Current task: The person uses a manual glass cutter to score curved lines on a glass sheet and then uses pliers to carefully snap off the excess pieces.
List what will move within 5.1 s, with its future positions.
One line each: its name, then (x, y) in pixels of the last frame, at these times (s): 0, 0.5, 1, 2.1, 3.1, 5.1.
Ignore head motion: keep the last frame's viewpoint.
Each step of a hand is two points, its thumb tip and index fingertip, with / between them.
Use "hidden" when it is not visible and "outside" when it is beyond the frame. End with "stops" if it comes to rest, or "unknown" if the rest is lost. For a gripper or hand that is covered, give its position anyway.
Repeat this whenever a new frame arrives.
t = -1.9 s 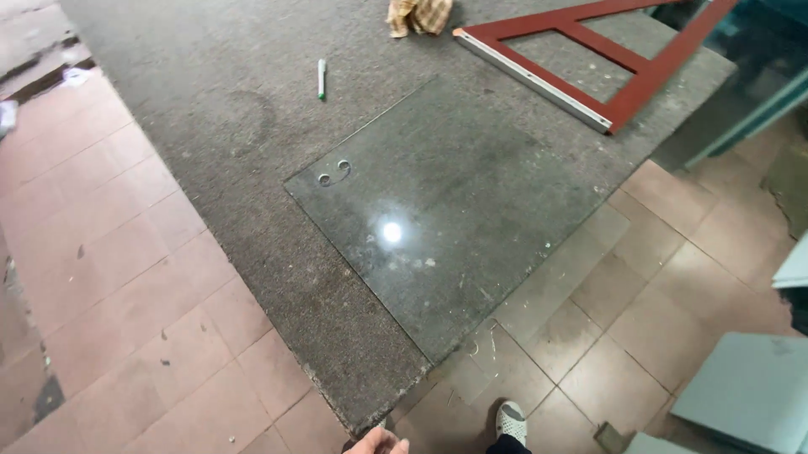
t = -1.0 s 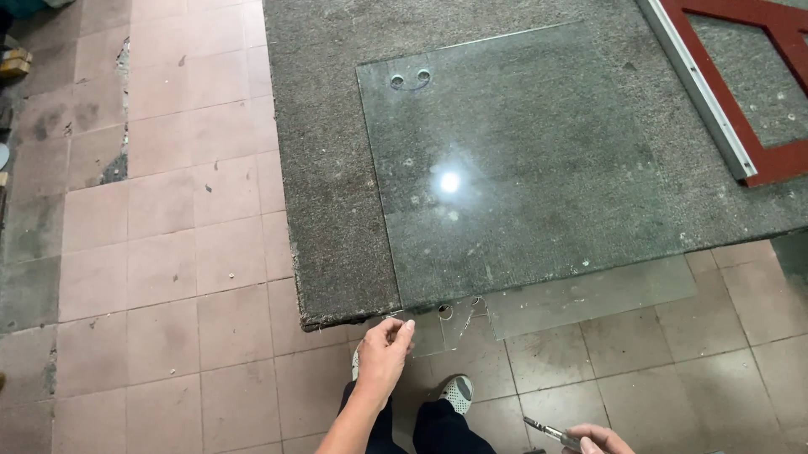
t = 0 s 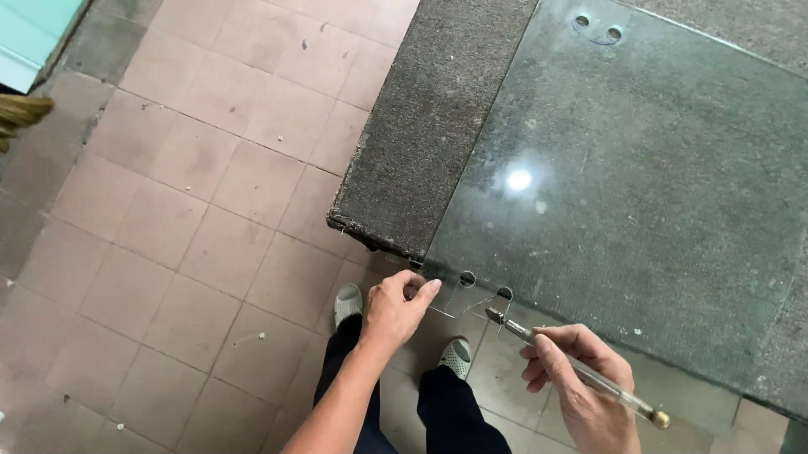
glass cutter with brass end: (577, 366) (571, 351) (573, 332) (532, 331) (519, 332) (389, 425)
left hand: (436, 282)/(426, 294) (438, 280)/(432, 296) (438, 269)/(427, 294) (430, 277)/(417, 306) (432, 276)/(416, 308) (466, 194)/(499, 147)
right hand: (537, 346)/(529, 340) (534, 341)/(529, 325) (530, 317)/(527, 311) (495, 317)/(491, 315) (487, 311)/(502, 321) (394, 448)/(394, 437)

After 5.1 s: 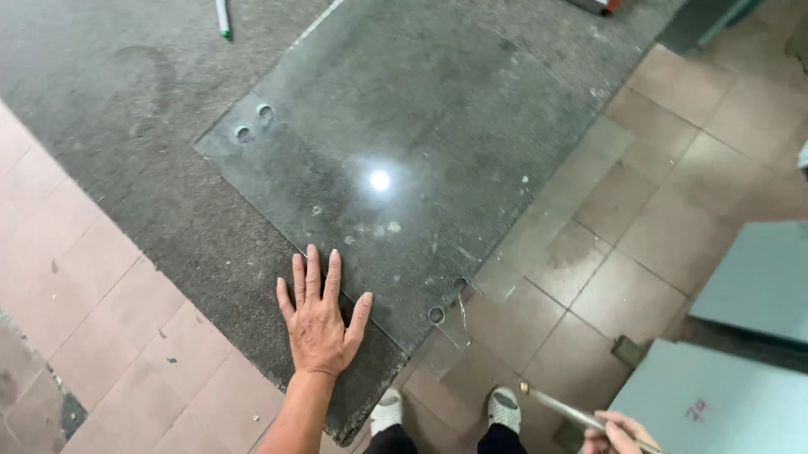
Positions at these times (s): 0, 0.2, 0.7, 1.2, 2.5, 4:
glass cutter with brass end: (583, 417) (537, 397) (459, 390) (500, 380) (487, 367) (487, 370)
clear glass sheet with drilled holes: (414, 170) (414, 170) (409, 163) (420, 153) (410, 159) (410, 159)
left hand: (369, 295)/(335, 252) (368, 298)/(337, 256) (373, 296)/(342, 254) (382, 301)/(357, 254) stops
right hand: (608, 421)/(596, 416) (576, 420)/(552, 402) (454, 358)/(442, 357) (515, 395)/(503, 369) (506, 400)/(494, 373) (506, 403)/(493, 377)

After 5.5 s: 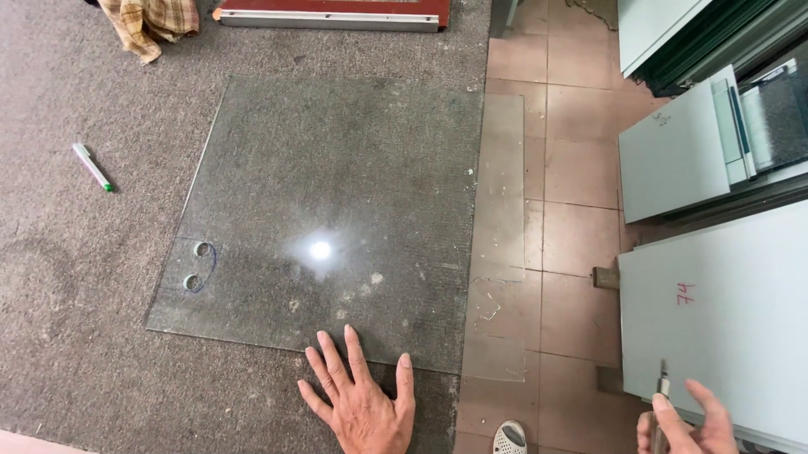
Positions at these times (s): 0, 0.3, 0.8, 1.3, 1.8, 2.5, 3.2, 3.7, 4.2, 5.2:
glass cutter with brass end: (662, 410) (722, 416) (586, 413) (538, 355) (522, 343) (513, 337) (517, 336) (507, 337) (509, 342) (523, 356)
left hand: (405, 359)/(346, 330) (394, 364)/(336, 332) (336, 325)/(298, 273) (347, 326)/(304, 271) stops
right hand: (662, 401)/(689, 378) (681, 430)/(664, 394) (550, 385)/(539, 374) (505, 329)/(502, 323) (493, 309)/(494, 322) (490, 301)/(488, 324) (497, 303)/(489, 325) (490, 304)/(489, 331) (492, 309)/(494, 335) (498, 328)/(512, 353)

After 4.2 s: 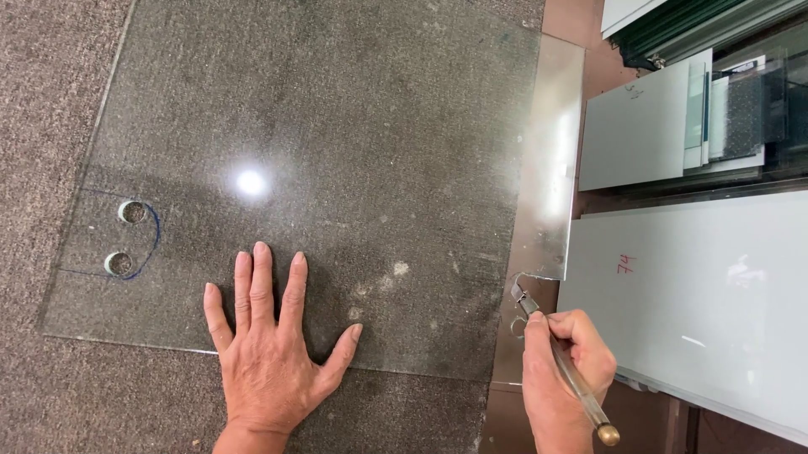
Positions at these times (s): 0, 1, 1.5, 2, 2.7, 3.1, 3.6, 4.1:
glass cutter with brass end: (564, 363) (576, 377) (583, 384) (715, 341) (619, 372) (543, 338) (529, 334) (535, 330)
left hand: (358, 329)/(300, 259) (359, 331)/(301, 262) (361, 333)/(304, 262) (365, 331)/(309, 261) (414, 313)/(366, 249) stops
right hand: (539, 318)/(545, 353) (542, 339)/(562, 372) (549, 355)/(582, 382) (686, 331)/(684, 322) (622, 378)/(606, 366) (574, 337)/(554, 335) (558, 331)/(533, 329) (562, 333)/(536, 322)

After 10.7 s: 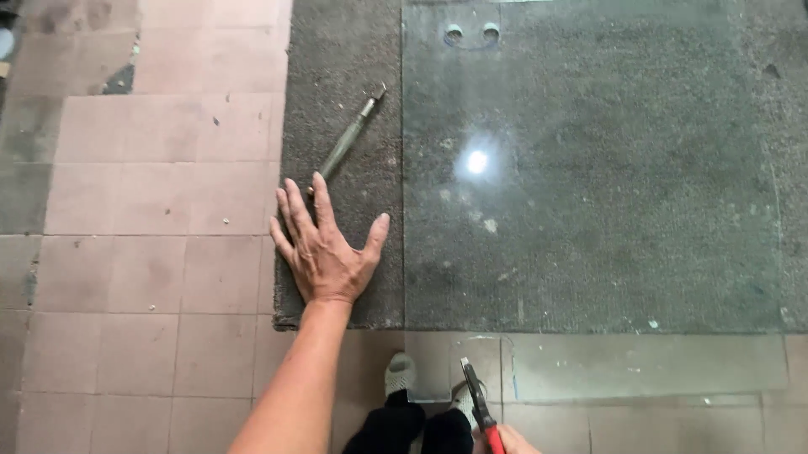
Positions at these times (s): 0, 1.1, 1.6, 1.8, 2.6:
right hand: (475, 450)/(471, 437) (492, 451)/(480, 443) (479, 427)/(481, 436) (484, 432)/(472, 428) (481, 437)/(467, 413)

